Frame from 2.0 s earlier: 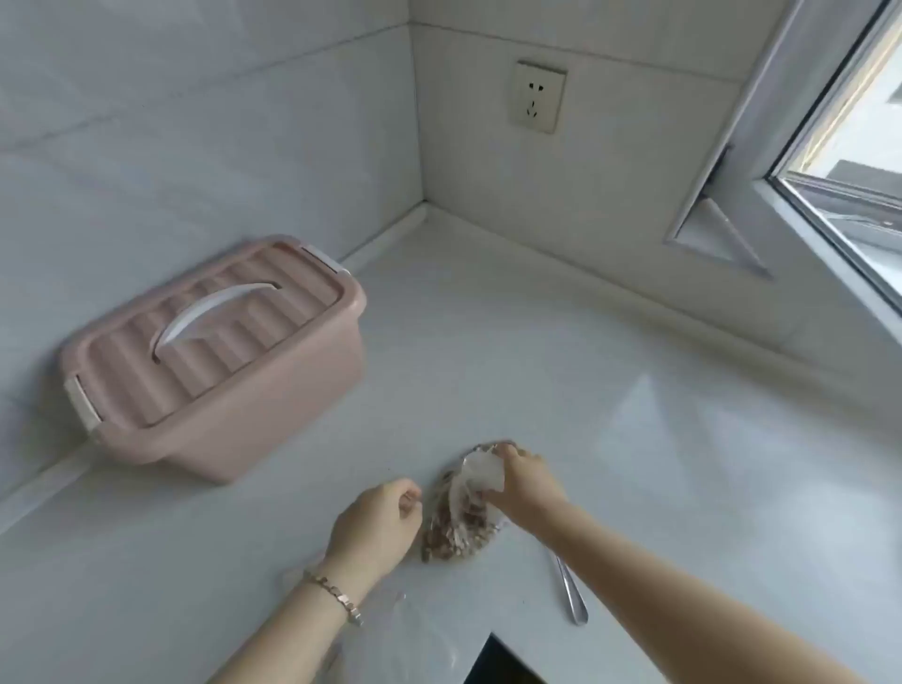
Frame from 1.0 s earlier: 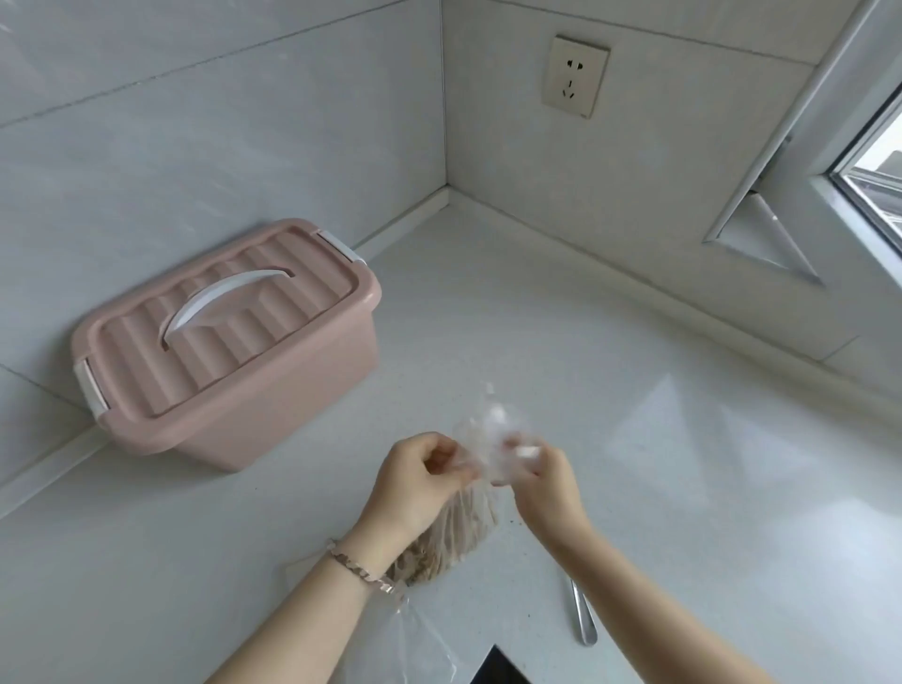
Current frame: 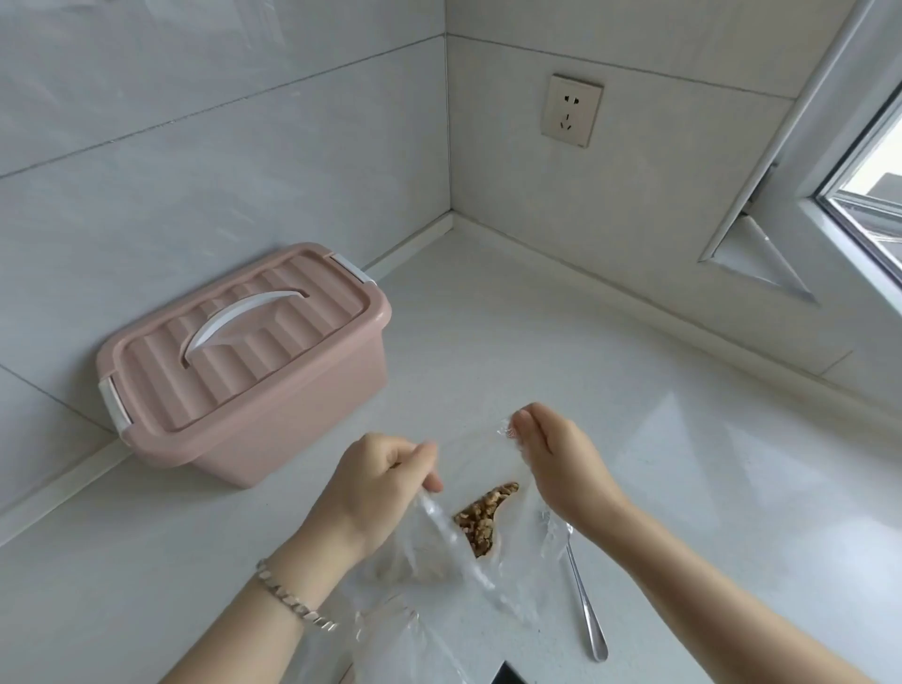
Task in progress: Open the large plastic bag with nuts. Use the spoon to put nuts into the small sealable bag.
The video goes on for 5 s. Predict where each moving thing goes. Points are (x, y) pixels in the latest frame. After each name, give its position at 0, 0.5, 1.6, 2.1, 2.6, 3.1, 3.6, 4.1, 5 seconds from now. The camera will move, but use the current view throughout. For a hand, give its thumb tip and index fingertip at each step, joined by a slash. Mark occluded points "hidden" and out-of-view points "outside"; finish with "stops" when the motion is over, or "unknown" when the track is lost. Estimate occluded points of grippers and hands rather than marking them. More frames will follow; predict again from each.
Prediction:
large clear plastic bag of nuts: (472, 525) (498, 517) (494, 476) (498, 492) (475, 514) (477, 511) (451, 495) (491, 546) (491, 546)
small clear zip bag: hidden hidden hidden hidden hidden hidden hidden (347, 581) (501, 494)
left hand: (445, 446)/(432, 494) (400, 464)/(444, 431) (465, 480)/(482, 458) (427, 502)/(451, 489) (413, 554)/(438, 484) (436, 571)/(440, 490) (371, 514)/(375, 510) (350, 535)/(338, 545) (498, 481)/(496, 477)
right hand: (518, 407)/(517, 442) (551, 468)/(547, 458) (509, 509)/(490, 507) (530, 535)/(524, 490) (527, 602)/(476, 585) (508, 590)/(519, 499) (506, 523)/(495, 490) (511, 527)/(500, 514) (515, 479)/(520, 468)

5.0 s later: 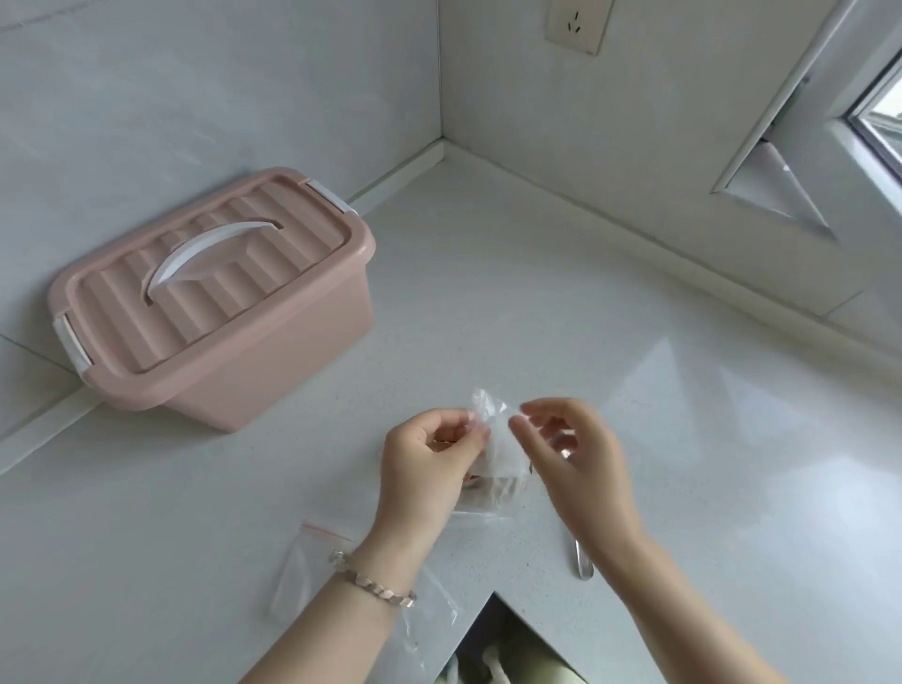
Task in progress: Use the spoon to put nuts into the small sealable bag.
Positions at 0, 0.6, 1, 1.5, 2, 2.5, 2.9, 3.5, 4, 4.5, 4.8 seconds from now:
metal spoon: (581, 553) (581, 553) (581, 553) (581, 553) (581, 553) (581, 553) (581, 553) (594, 458) (521, 453) (534, 443) (521, 458)
small clear zip bag: (493, 434) (497, 442) (496, 432) (508, 446) (485, 456) (475, 459) (457, 467) (409, 476) (394, 487) stops
left hand: (490, 422)/(487, 418) (506, 433)/(515, 435) (508, 433)/(520, 434) (514, 439)/(525, 468) (467, 453)/(446, 479) (526, 492)/(485, 412) (498, 476)/(465, 426) (451, 486)/(413, 433) (428, 493)/(398, 445) (429, 497)/(387, 443) (422, 491)/(393, 437)
right hand: (508, 420)/(514, 408) (504, 439)/(487, 431) (500, 446)/(489, 439) (502, 445)/(497, 466) (509, 447)/(502, 457) (483, 447)/(479, 451) (519, 432)/(520, 447) (617, 492)/(608, 503) (563, 450)/(540, 459) (544, 412)/(560, 452) (554, 440)/(539, 458)

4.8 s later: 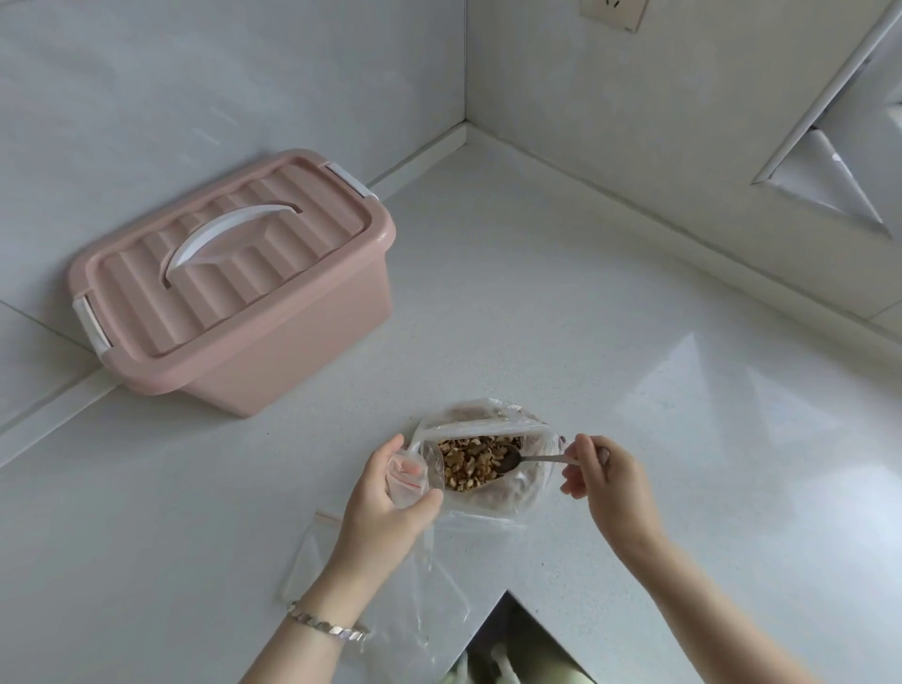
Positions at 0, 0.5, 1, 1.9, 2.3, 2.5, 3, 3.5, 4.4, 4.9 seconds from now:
metal spoon: (543, 458) (547, 465) (546, 442) (530, 469) (523, 481) (529, 481) (554, 437) (536, 451) (535, 475) (555, 471)
small clear zip bag: (407, 479) (423, 473) (462, 465) (396, 465) (396, 469) (400, 466) (450, 466) (458, 466) (410, 479) (430, 473)
left hand: (439, 488)/(411, 431) (434, 491)/(431, 434) (486, 476)/(472, 432) (421, 465)/(399, 415) (422, 474)/(414, 439) (437, 464)/(421, 439) (486, 471)/(456, 445) (491, 467)/(465, 436) (445, 476)/(423, 455) (460, 473)/(435, 449)
right hand: (576, 440)/(560, 458) (612, 459)/(581, 472) (607, 397)/(581, 433) (558, 454)/(542, 473) (579, 474)/(553, 489) (595, 471)/(568, 486) (648, 404)/(606, 434) (609, 443)/(572, 464) (580, 462)/(554, 476) (643, 448)/(603, 471)

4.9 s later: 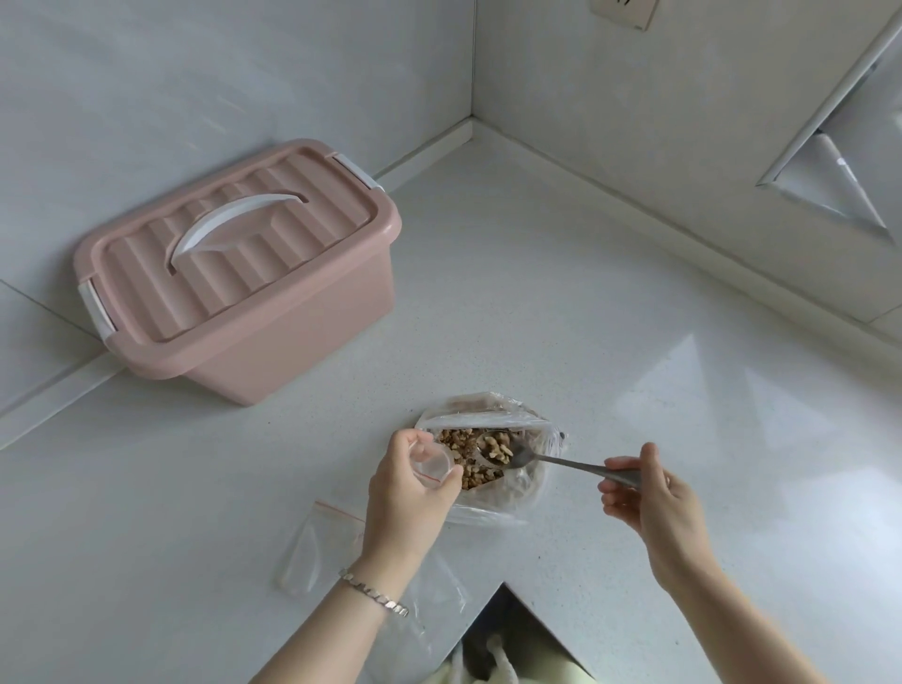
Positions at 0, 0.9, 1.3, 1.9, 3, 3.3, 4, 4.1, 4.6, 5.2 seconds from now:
metal spoon: (557, 461) (554, 453) (517, 477) (561, 440) (530, 451) (516, 476) (564, 438) (557, 441) (536, 440) (572, 435)
small clear zip bag: (431, 464) (415, 462) (403, 466) (447, 458) (391, 458) (399, 463) (464, 450) (470, 455) (461, 470) (412, 471)
left hand: (460, 465)/(436, 440) (446, 462)/(426, 439) (435, 463)/(412, 444) (473, 461)/(452, 438) (423, 454)/(398, 435) (431, 461)/(409, 441) (485, 454)/(464, 430) (492, 461)/(472, 432) (490, 473)/(466, 441) (456, 461)/(426, 440)
right hand: (643, 443)/(602, 465) (594, 443)/(575, 464) (561, 460)/(537, 479) (656, 411)/(615, 440) (562, 448)/(543, 460) (567, 462)/(538, 479) (665, 416)/(619, 444) (659, 399)/(616, 437) (582, 404)/(564, 446) (643, 396)/(613, 431)

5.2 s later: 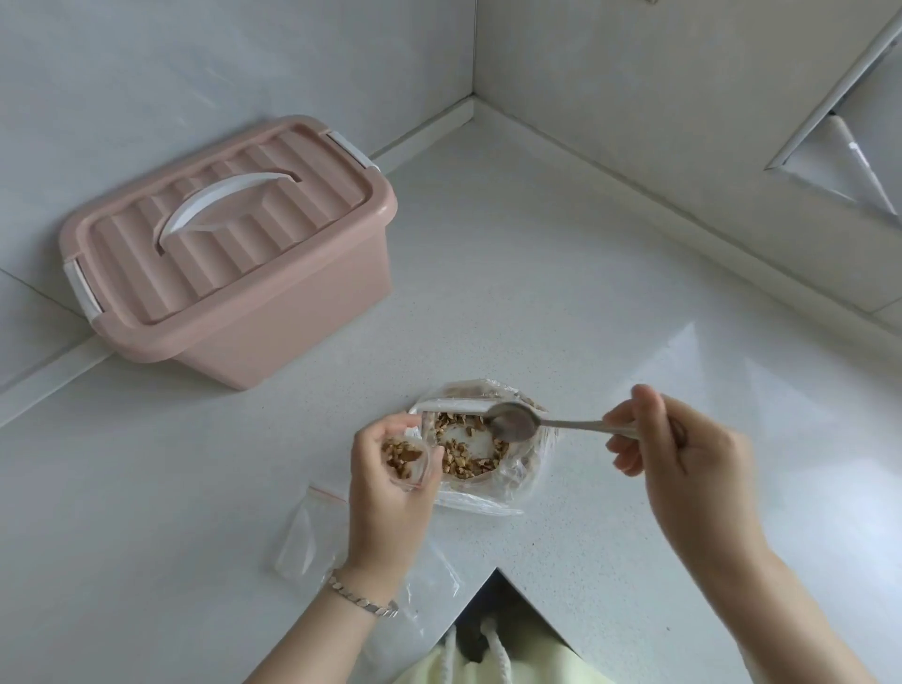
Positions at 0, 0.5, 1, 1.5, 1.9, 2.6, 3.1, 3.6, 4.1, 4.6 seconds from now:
metal spoon: (567, 423) (521, 454) (521, 462) (532, 428) (548, 421) (505, 473) (540, 432) (511, 426) (520, 443) (522, 440)
small clear zip bag: (404, 458) (388, 463) (397, 462) (446, 439) (423, 447) (384, 461) (420, 452) (415, 446) (346, 405) (344, 422)
left hand: (450, 448)/(418, 427) (426, 457)/(399, 436) (433, 466)/(409, 442) (482, 443)/(451, 410) (462, 445)/(437, 423) (425, 456)/(397, 437) (455, 451)/(430, 430) (454, 441)/(426, 422) (368, 406)/(332, 384) (366, 402)/(340, 393)
right hand: (641, 384)/(609, 420) (558, 445)/(541, 463) (588, 447)/(559, 465) (627, 391)/(585, 427) (619, 405)/(587, 429) (559, 458)/(533, 478) (635, 413)/(591, 440) (601, 419)/(557, 447) (573, 416)/(549, 444) (563, 416)/(545, 446)

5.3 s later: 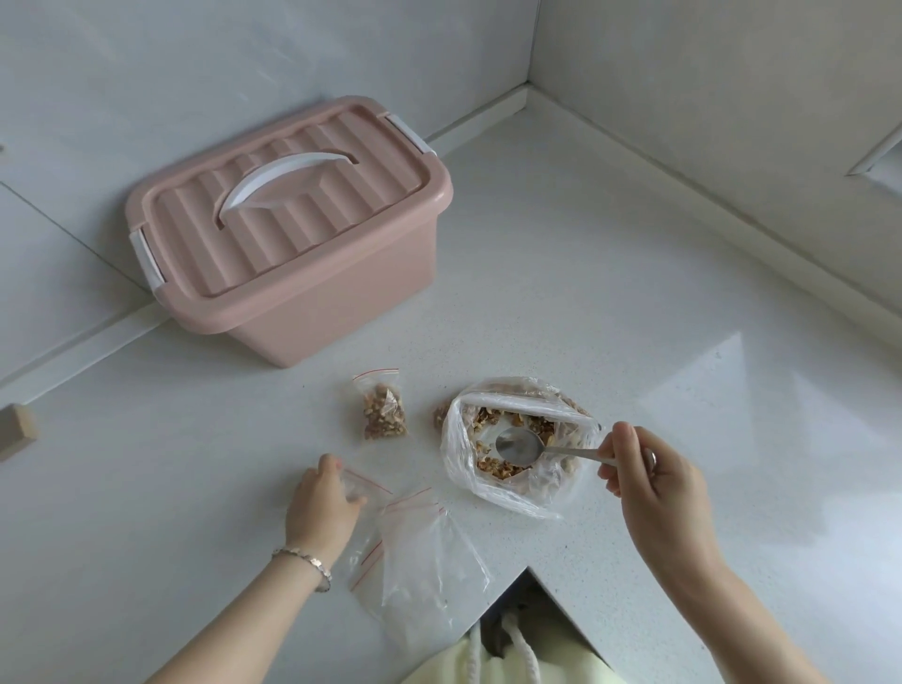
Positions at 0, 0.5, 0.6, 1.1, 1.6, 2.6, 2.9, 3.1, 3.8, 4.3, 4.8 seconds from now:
metal spoon: (567, 451) (593, 472) (608, 441) (616, 447) (618, 464) (631, 454) (639, 449) (637, 453) (656, 452) (583, 462) (547, 482)
small clear zip bag: (359, 508) (471, 479) (514, 474) (550, 431) (567, 445) (571, 453) (583, 449) (596, 453) (506, 471) (465, 474) (461, 482)
left hand: (363, 497)/(339, 469) (466, 444)/(467, 451) (507, 441)/(515, 449) (574, 425)/(557, 430) (553, 422)/(568, 435) (532, 447)/(532, 468) (550, 445)/(535, 399) (611, 523)/(576, 363) (511, 469)/(483, 414) (465, 474)/(444, 435) (464, 476)/(451, 444)
right hand: (621, 429)/(596, 462) (597, 402)/(583, 452) (550, 418)/(535, 421) (558, 427)/(553, 428) (547, 448)/(541, 433) (564, 438)/(562, 454) (576, 438)/(572, 451) (565, 442)/(566, 458) (689, 400)/(651, 459) (612, 473)/(591, 468) (607, 475)/(575, 490)

